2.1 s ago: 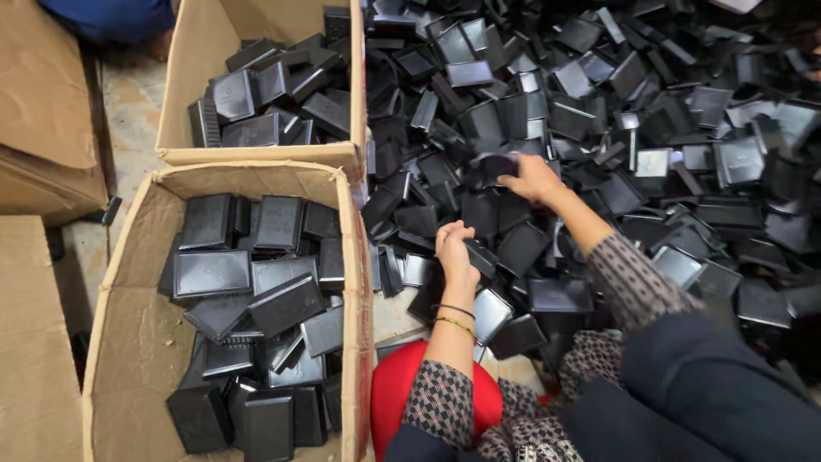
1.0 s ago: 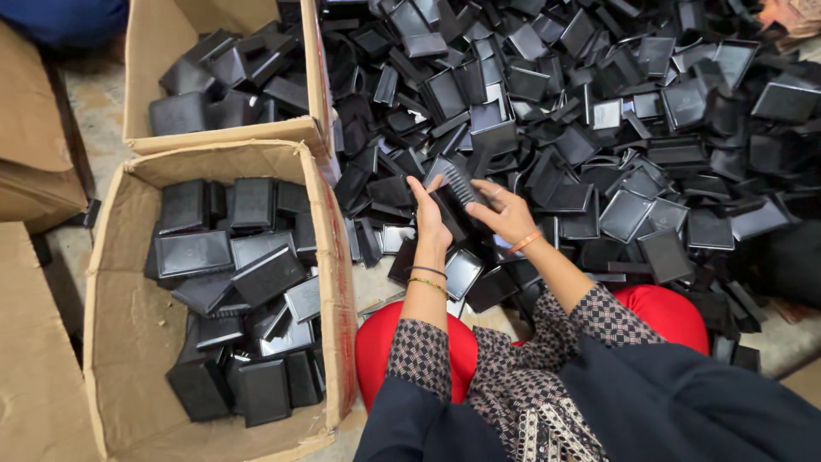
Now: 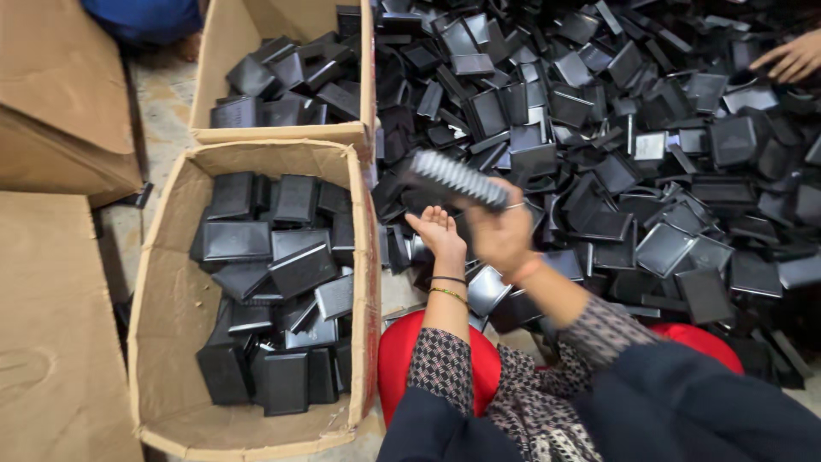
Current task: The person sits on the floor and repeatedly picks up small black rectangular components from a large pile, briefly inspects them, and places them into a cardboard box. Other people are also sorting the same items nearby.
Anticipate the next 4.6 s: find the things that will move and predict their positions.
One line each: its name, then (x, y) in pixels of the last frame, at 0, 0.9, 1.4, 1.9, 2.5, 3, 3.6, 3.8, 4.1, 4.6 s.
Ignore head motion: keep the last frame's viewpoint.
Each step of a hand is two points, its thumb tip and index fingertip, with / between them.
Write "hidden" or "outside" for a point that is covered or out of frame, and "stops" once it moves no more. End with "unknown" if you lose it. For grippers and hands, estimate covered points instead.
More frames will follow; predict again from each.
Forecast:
black plastic case: (457, 180) (324, 191) stops
black plastic case: hidden (447, 144) (431, 214) (484, 231) (480, 210) (479, 206) (503, 212) (502, 213) (401, 211) (274, 213)
black plastic case half: hidden hidden hidden (509, 180) (490, 205) hidden hidden hidden hidden hidden
left hand: (403, 210)/(434, 195) (439, 207)/(450, 208) (430, 192)/(411, 198) (480, 191)/(481, 198) (456, 184)/(477, 187) (486, 195)/(474, 180) (479, 189)/(479, 196) (477, 185)/(478, 196) (412, 202)/(432, 190) (450, 190)/(455, 191)
right hand: (454, 220)/(465, 191) (439, 148)/(444, 135) (456, 169)/(461, 152) (530, 173)/(530, 165) (499, 226)/(502, 204) (493, 233)/(492, 211) (513, 222)/(514, 202) (508, 225)/(510, 209) (413, 236)/(431, 196) (525, 214)/(520, 195)

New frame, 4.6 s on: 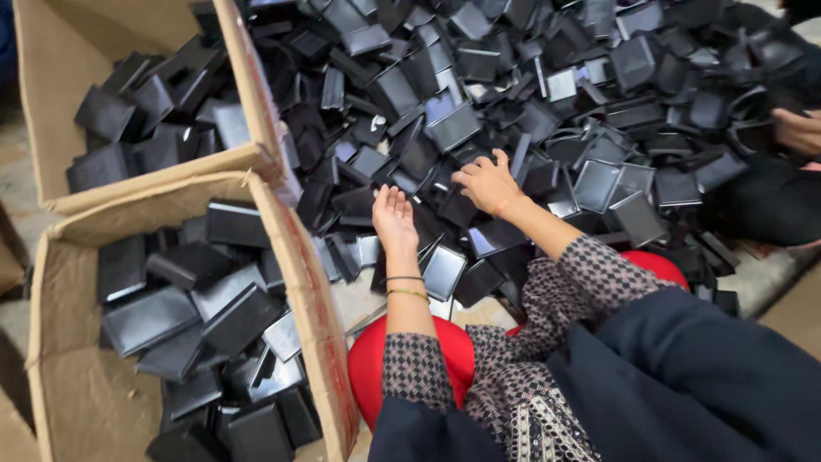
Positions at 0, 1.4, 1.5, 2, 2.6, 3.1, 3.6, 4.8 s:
black rectangular plastic cover: hidden (441, 205) (439, 205) (432, 218) (463, 318) (493, 313) (493, 312) (507, 304)
small pale plastic piece: hidden (523, 78) (519, 76) (718, 292) hidden hidden hidden hidden
left hand: (379, 184)/(384, 182) (423, 190)/(429, 175) (421, 189)/(428, 174) (419, 196)/(423, 186) (496, 311)/(482, 320) (515, 290)/(524, 303) (516, 291)/(524, 301) (521, 282)/(528, 284)
right hand: (460, 188)/(450, 170) (512, 94)/(521, 64) (507, 94)/(514, 63) (722, 269)/(722, 269) (656, 311)/(641, 324) (646, 294)/(627, 296) (659, 314)/(648, 311) (680, 257)/(655, 249)

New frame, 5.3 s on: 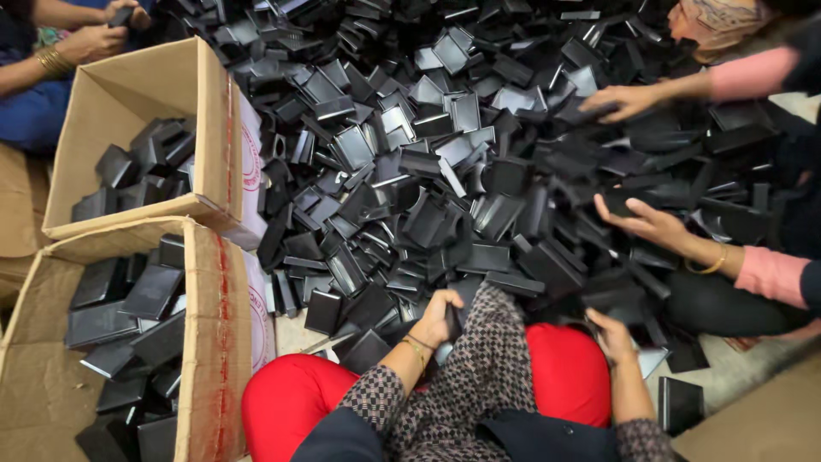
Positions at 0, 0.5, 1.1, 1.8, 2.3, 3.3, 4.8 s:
black rectangular plastic cover: (453, 321) (427, 232) (330, 293) (338, 279) (334, 279) (330, 284) outside
bunch of black plastic covers: (558, 305) (470, 215) hidden hidden hidden hidden hidden
left hand: (463, 297)/(468, 296) (426, 214)/(438, 193) (320, 258)/(321, 257) (319, 249)/(320, 243) (318, 247)/(318, 241) (309, 255)/(308, 239) (244, 418)/(258, 413)
right hand: (579, 295)/(563, 286) (492, 236)/(509, 176) (564, 355)/(572, 345) (515, 325)/(516, 319) (478, 334)/(480, 318) (457, 260)/(465, 229) (621, 380)/(633, 360)

